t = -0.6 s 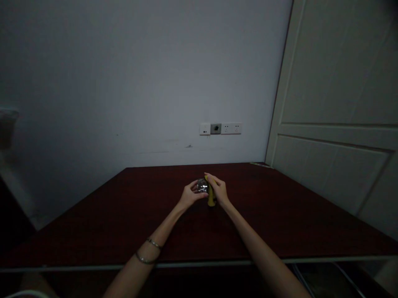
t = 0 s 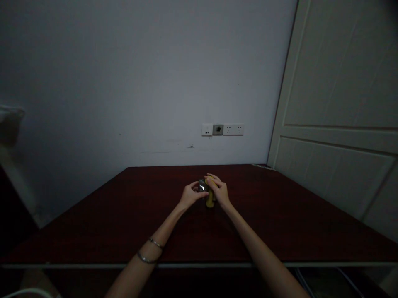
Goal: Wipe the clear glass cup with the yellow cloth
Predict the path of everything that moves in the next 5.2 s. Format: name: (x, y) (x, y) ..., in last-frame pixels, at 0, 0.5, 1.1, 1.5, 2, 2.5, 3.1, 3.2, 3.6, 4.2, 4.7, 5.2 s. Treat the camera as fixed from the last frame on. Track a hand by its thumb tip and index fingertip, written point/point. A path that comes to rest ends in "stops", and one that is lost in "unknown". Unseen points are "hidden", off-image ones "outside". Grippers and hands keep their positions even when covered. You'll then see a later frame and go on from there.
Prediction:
yellow cloth: (210, 194) (209, 186) (209, 186) (211, 192) (209, 190) (211, 192) (208, 191) (209, 191) (210, 192) (213, 193) (211, 186) (208, 184)
left hand: (208, 194)/(203, 183) (207, 195)/(204, 185) (207, 197)/(204, 185) (204, 188)/(204, 187) (199, 183)/(203, 189) (206, 196)/(203, 179) (208, 197)/(202, 181) (208, 197)/(202, 180) (209, 199)/(202, 179) (210, 204)/(205, 180) (209, 199)/(205, 184) (208, 194)/(206, 184)
right hand: (208, 180)/(205, 177) (204, 185)/(200, 181) (204, 186)/(200, 183) (205, 186)/(203, 175) (200, 195)/(205, 174) (204, 183)/(207, 176) (205, 182)/(203, 174) (207, 181)/(203, 175) (209, 179)/(205, 175) (207, 180)/(204, 178) (206, 183)/(201, 180) (205, 185)/(201, 181)

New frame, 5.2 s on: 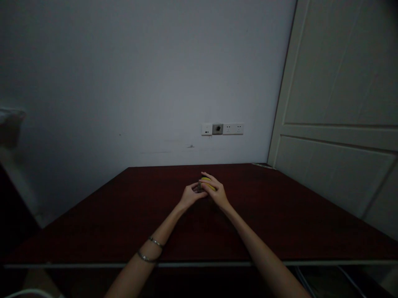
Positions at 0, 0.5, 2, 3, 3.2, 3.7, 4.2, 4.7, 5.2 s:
yellow cloth: (208, 184) (210, 189) (211, 191) (210, 192) (211, 192) (210, 191) (202, 186) (209, 191) (211, 194)
right hand: (205, 185)/(201, 181) (206, 183)/(202, 180) (211, 178)/(206, 172) (203, 185)/(207, 173) (206, 181)/(206, 172) (208, 180)/(203, 177) (198, 194)/(192, 188) (208, 180)/(202, 177) (210, 178)/(205, 175)

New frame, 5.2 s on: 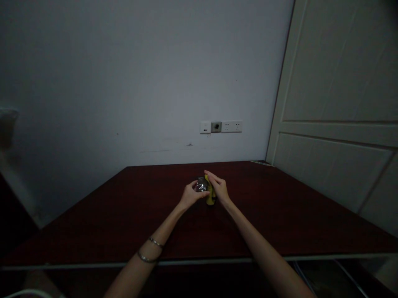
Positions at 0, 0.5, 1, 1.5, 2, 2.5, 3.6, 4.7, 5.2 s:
yellow cloth: (210, 191) (209, 190) (203, 183) (213, 193) (208, 186) (212, 187) (209, 191) (204, 188) (206, 184)
left hand: (209, 193)/(204, 182) (208, 193)/(204, 186) (204, 192)/(203, 186) (209, 199)/(201, 181) (203, 185)/(204, 186) (201, 184)/(205, 186) (209, 196)/(203, 179) (206, 194)/(205, 184) (207, 194)/(204, 185)
right hand: (209, 176)/(204, 172) (206, 179)/(201, 177) (200, 189)/(194, 186) (210, 175)/(205, 175) (199, 194)/(201, 172) (204, 181)/(209, 167) (208, 177)/(203, 174) (198, 190)/(192, 187) (202, 185)/(197, 181)

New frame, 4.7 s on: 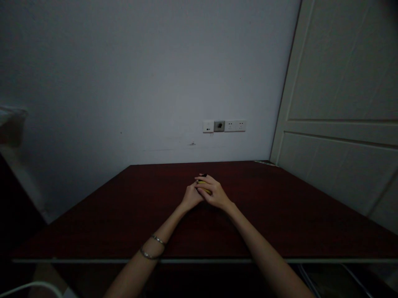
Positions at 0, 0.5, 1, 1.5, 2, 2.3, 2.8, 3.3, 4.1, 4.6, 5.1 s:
yellow cloth: (206, 187) (208, 184) (212, 189) (210, 183) (208, 181) (210, 184) (207, 190) (203, 195) (203, 181) (216, 195) (210, 192)
left hand: (208, 194)/(207, 183) (209, 193)/(207, 184) (204, 184)/(207, 184) (199, 179)/(207, 183) (193, 177)/(205, 185) (192, 177)/(206, 187) (190, 176)/(201, 184) (194, 178)/(205, 186) (197, 180)/(208, 187) (193, 178)/(207, 187) (191, 176)/(202, 182)
right hand: (201, 189)/(195, 186) (204, 184)/(199, 180) (210, 177)/(207, 170) (207, 179)/(205, 175) (207, 182)/(203, 175) (209, 187)/(205, 180) (208, 197)/(202, 189) (204, 201)/(198, 194) (202, 184)/(197, 179) (211, 181)/(209, 178) (210, 193)/(205, 186)

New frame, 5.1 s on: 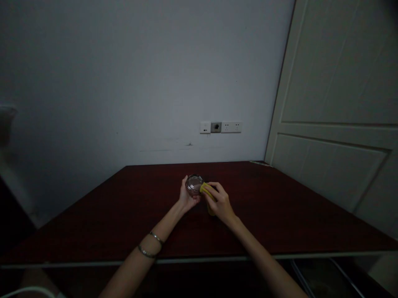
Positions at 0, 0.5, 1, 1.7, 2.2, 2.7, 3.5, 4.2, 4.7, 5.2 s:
clear glass cup: (195, 185) (197, 185) (198, 191) (199, 189) (197, 186) (196, 184) (200, 192) (198, 189) (197, 186) (196, 186)
yellow cloth: (207, 193) (199, 194) (200, 180) (213, 195) (209, 198) (201, 193) (201, 184) (206, 186) (201, 189) (199, 184)
left hand: (188, 177)/(199, 183) (190, 177)/(201, 182) (196, 181)/(204, 187) (193, 178)/(206, 187) (189, 177)/(203, 184) (189, 177)/(201, 183) (197, 181)/(206, 189) (193, 178)/(204, 187) (192, 178)/(202, 186) (191, 178)/(201, 184)
right hand: (207, 193)/(203, 186) (199, 200)/(192, 192) (201, 183)/(197, 176) (211, 181)/(209, 178) (209, 190)/(207, 187) (203, 198)/(198, 191) (202, 186)/(199, 180) (206, 188)/(203, 176) (206, 197)/(199, 187) (204, 191)/(196, 180)

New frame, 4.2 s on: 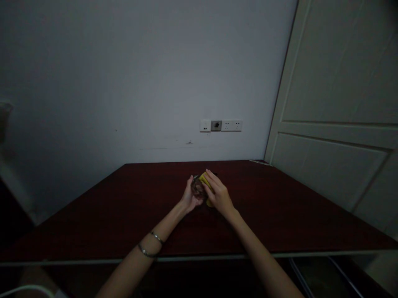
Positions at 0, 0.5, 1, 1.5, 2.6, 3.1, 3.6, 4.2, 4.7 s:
yellow cloth: (206, 185) (201, 187) (199, 182) (195, 183) (197, 183) (195, 183) (200, 186) (202, 185) (211, 192)
right hand: (206, 186)/(203, 174) (206, 195)/(199, 185) (204, 189)/(196, 178) (199, 191)/(193, 179) (200, 191)/(195, 179) (199, 190)/(193, 179) (197, 192)/(191, 180) (206, 194)/(200, 183) (196, 193)/(190, 181)

